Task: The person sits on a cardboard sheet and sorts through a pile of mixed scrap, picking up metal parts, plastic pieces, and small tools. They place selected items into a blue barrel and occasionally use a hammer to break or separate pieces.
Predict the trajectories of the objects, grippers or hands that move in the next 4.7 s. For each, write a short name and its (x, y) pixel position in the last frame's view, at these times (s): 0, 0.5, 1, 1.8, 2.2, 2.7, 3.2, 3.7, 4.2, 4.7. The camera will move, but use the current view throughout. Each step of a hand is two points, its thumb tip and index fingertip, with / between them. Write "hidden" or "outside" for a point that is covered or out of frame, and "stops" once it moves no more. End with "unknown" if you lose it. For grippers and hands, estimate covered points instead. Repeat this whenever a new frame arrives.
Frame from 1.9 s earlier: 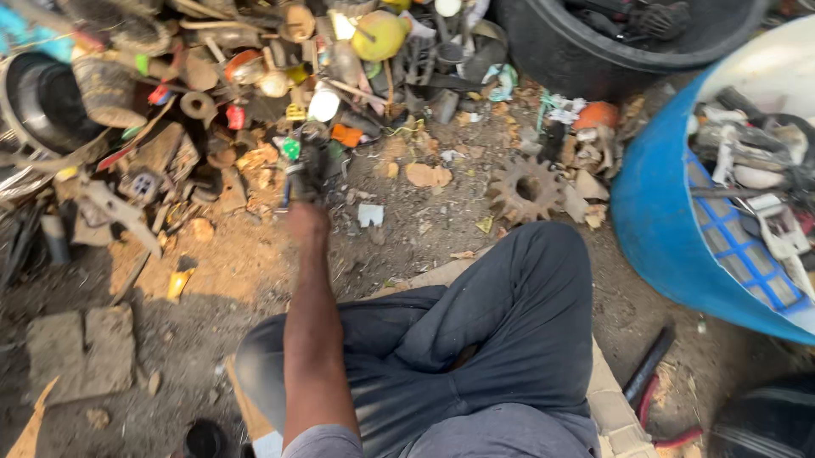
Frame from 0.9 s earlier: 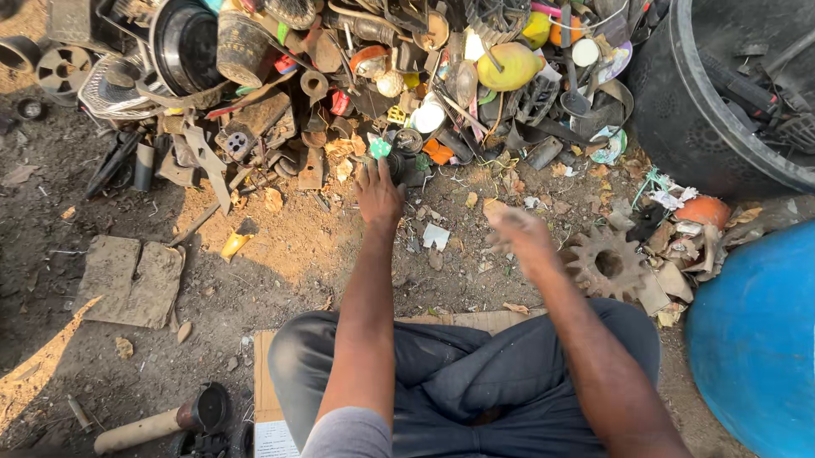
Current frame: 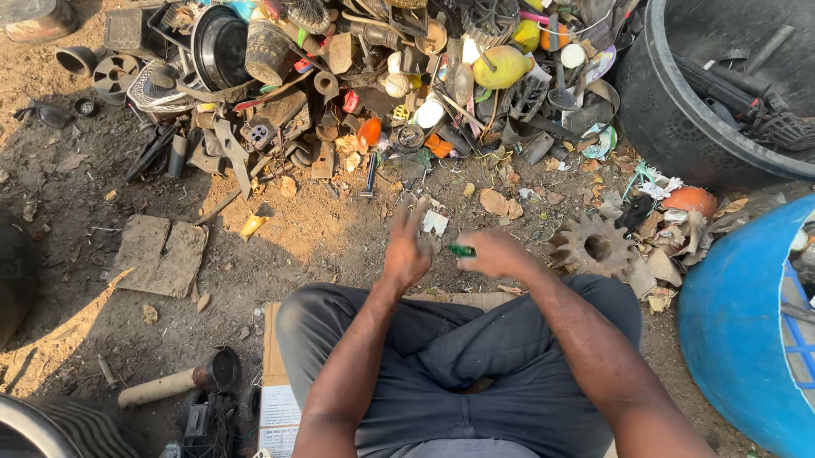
black tubular fitting: (518, 200) (664, 207) hidden hidden hidden hidden hidden hidden hidden hidden
green plastic cap: (461, 251) (725, 194) hidden hidden hidden hidden hidden hidden hidden hidden
black and red plastic casing: hidden hidden hidden hidden hidden (391, 182) (408, 190) (522, 175) (580, 164) hidden
thin curved black strip: hidden hidden hidden hidden hidden hidden (374, 148) (379, 161) (384, 177) (426, 200)
left hand: (426, 241)/(425, 207) (434, 238)/(428, 243) (353, 187)/(352, 175) (353, 110)/(353, 78) (356, 83)/(345, 72) (373, 203)/(372, 171) (396, 202)/(394, 207) (373, 201)/(369, 201) (348, 210)/(358, 232) (378, 206)/(390, 223)
right hand: (461, 267)/(467, 255) (720, 196)/(728, 194) (647, 293)/(666, 271) (486, 258)/(498, 222) (447, 297)/(444, 263) (446, 270)/(445, 242) (463, 233)/(477, 201) (526, 201)/(562, 165) (596, 212)/(598, 208) (450, 221)/(454, 193)

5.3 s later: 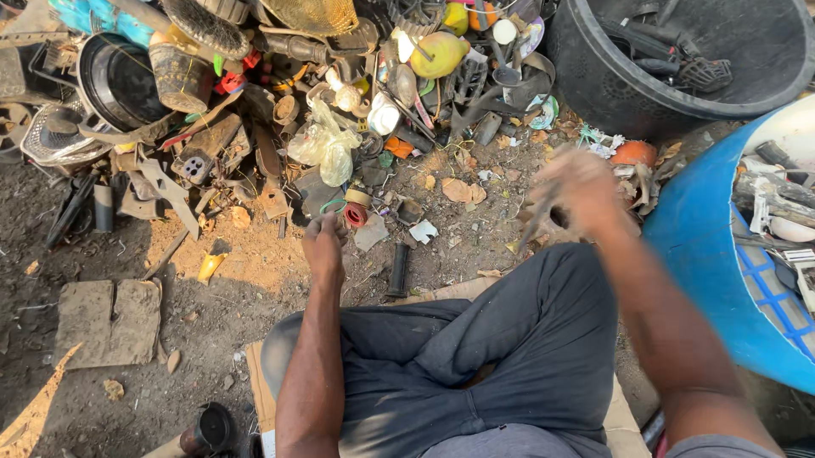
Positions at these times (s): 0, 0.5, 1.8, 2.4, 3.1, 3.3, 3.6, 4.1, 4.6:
black handlebar grip: (399, 270) (399, 270) (399, 270) (399, 270) (399, 270) (399, 270) (402, 260) (412, 243) (424, 221)
curved black plastic piece: (306, 197) (306, 197) (434, 195) (518, 186) (544, 177) (675, 130) hidden hidden hidden
red plastic ring: (355, 215) (358, 208) (423, 220) stops
thin teal ring: (332, 210) (332, 210) hidden (352, 219) (351, 221) stops
left hand: (327, 209)/(337, 213) (367, 213)/(353, 200) (357, 207)/(345, 200) (374, 227)/(362, 221) (378, 233)/(366, 226) (388, 243)/(378, 237) (415, 256)/(395, 248) (340, 203)/(339, 210) (400, 220)/(395, 203)
right hand: (559, 162)/(556, 154) (420, 221)/(426, 192) (430, 207)/(430, 191) (519, 179)/(517, 168) (551, 190)/(561, 192) (672, 136)/(651, 138) (451, 221)/(451, 209) (408, 230)/(405, 216) (417, 223)/(413, 207)

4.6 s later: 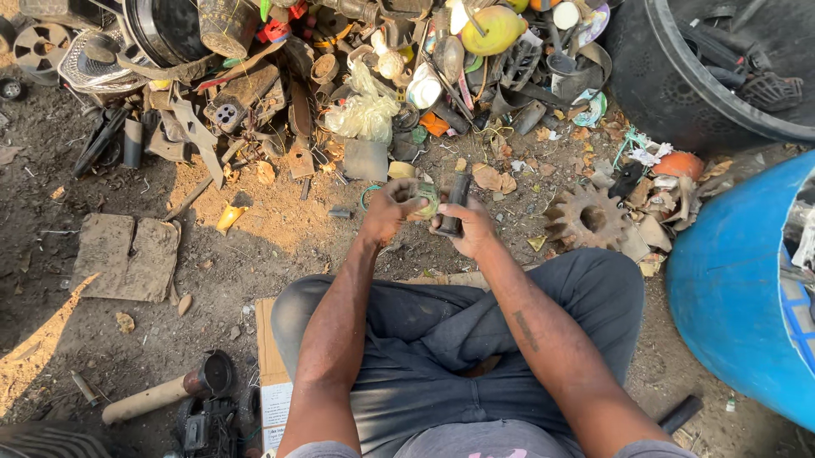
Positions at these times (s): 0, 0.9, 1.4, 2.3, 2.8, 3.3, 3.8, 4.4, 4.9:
small greenish glass bottle: (422, 200) (422, 194) (446, 217) (471, 189) (474, 200) (577, 223) hidden hidden hidden
thin teal ring: (372, 196) (372, 196) (372, 196) (376, 199) (380, 189) (381, 186) (382, 183) (374, 178) (392, 210)
flat grey shard: (398, 203) (398, 203) (398, 203) (398, 203) (398, 203) (403, 195) (409, 187) (511, 189) (578, 183)
left hand: (425, 200)/(422, 182) (413, 196)/(418, 181) (344, 203)/(343, 187) (376, 209)/(366, 202) (386, 201)/(382, 191) (381, 194)/(369, 193) (386, 194)/(386, 200) (367, 181)/(373, 182) (383, 189)/(391, 189)
right hand: (443, 205)/(441, 188) (610, 108)/(638, 82) (435, 240)/(445, 203) (458, 206)/(469, 187) (457, 209)/(469, 197) (563, 244)/(577, 222) (805, 274)/outside (525, 190)/(523, 181) (604, 168)/(600, 166)

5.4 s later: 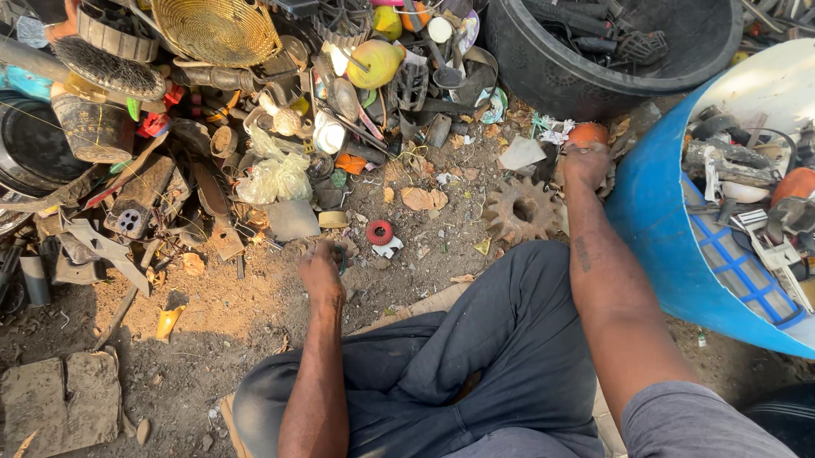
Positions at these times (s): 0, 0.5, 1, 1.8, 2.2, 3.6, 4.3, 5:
thin teal ring: (339, 258) (343, 254) (347, 251) (356, 260) hidden hidden (180, 291) (338, 234)
long grey strap: (443, 107) (446, 106) (441, 173) (418, 233) (406, 232) (312, 277) (316, 290) hidden
left hand: (326, 243)/(337, 244) (338, 237)/(352, 247) (345, 237)/(354, 245) (342, 238)/(354, 248) (335, 227)/(337, 237) (190, 266)/(197, 271) (177, 304)/(180, 294) (327, 224)/(336, 225)
right hand: (564, 131)/(574, 136) (439, 117)/(431, 85) (399, 220)/(389, 222) (501, 161)/(507, 151) (458, 150)/(459, 144) (394, 260)/(398, 256) (400, 272)/(398, 260) (590, 9)/outside

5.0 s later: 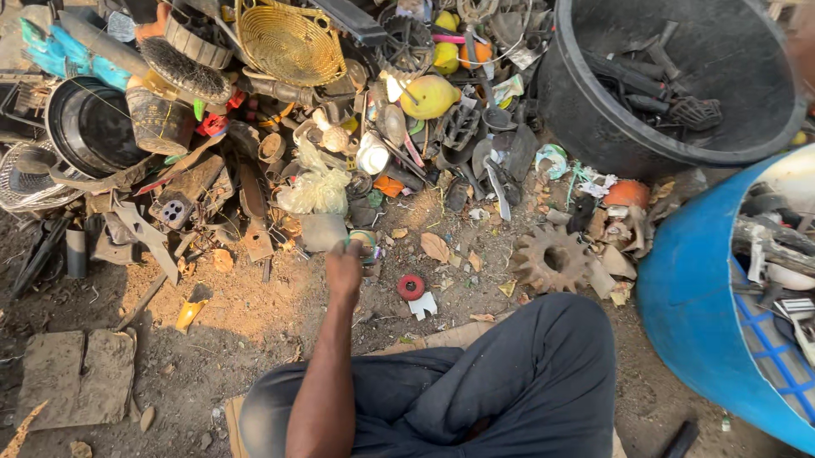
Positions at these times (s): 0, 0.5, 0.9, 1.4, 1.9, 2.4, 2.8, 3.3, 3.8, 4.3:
thin teal ring: (365, 252) (367, 253) (361, 246) hidden hidden hidden (373, 276) stops
yellow plastic mango: (428, 97) (439, 105) (417, 210) (401, 230) (391, 263) (405, 267) (422, 258) (381, 239) (386, 266) (416, 306)
orange plastic ball: (475, 53) (475, 53) (475, 53) (475, 53) (476, 89) (471, 180) (393, 215) (346, 209) (367, 241) (436, 282)
yellow and red plastic toy: (444, 48) (444, 48) (444, 48) (444, 48) (444, 48) (444, 48) (444, 48) (471, 148) (649, 106) hidden
left hand: (356, 240)/(363, 243) (360, 253)/(371, 247) (353, 244)/(363, 237) (404, 261)/(370, 218) (397, 264)/(384, 252) (410, 280)/(403, 253) (429, 277)/(416, 245) (385, 243)/(367, 228) (389, 269)/(373, 251) (422, 294)/(416, 271)
right hand: (656, 79)/(683, 22) (422, 98)/(437, 87) (435, 216)/(426, 181) (417, 244)/(410, 207) (479, 100)/(488, 58) (476, 205)/(469, 160) (444, 159)/(456, 146) (486, 170)/(491, 138) (659, 136)/(665, 93) (421, 311)/(431, 260)

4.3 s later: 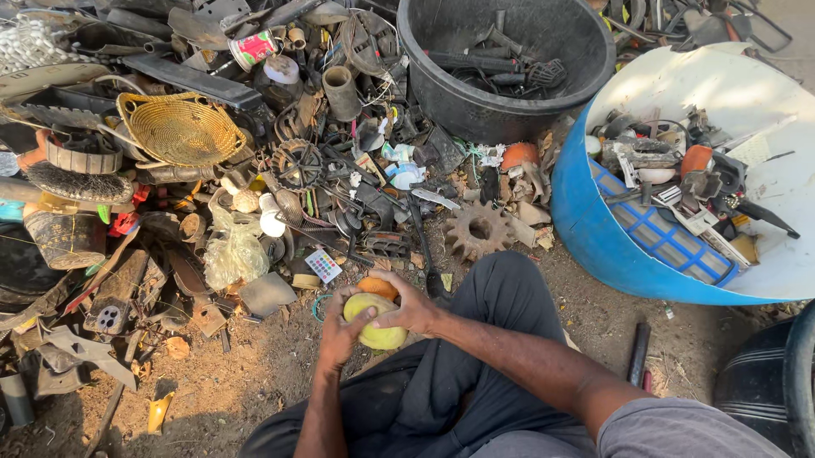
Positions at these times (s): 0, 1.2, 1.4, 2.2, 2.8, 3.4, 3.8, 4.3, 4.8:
yellow woven plastic basket: (181, 129) (255, 283) (251, 299) (279, 285) (349, 281) (512, 46) (499, 69) stops
black spoked toy wheel: (297, 164) (297, 164) (297, 164) (428, 187) (350, 288) (464, 51) (443, 95) stops
black bicycle pedal: (395, 240) (395, 240) (395, 240) (395, 240) (395, 240) (395, 240) (387, 215) hidden hidden
seat belt buckle with strap: hidden hidden hidden hidden hidden hidden hidden (374, 207) (340, 299)
left hand: (373, 306)/(363, 289) (261, 305)/(243, 291) (272, 319)/(252, 311) (265, 305)/(264, 296) (321, 291)/(340, 280) (309, 287)/(318, 281) (310, 294)/(319, 291) (324, 291)/(333, 289) (354, 310)/(343, 281)
right hand: (379, 322)/(375, 274) (318, 309)/(303, 302) (324, 247)/(302, 253) (467, 183)/(441, 175) (389, 316)/(373, 294) (427, 149)/(433, 114) (400, 209)/(403, 205) (374, 242)/(370, 219) (378, 348)/(370, 332)

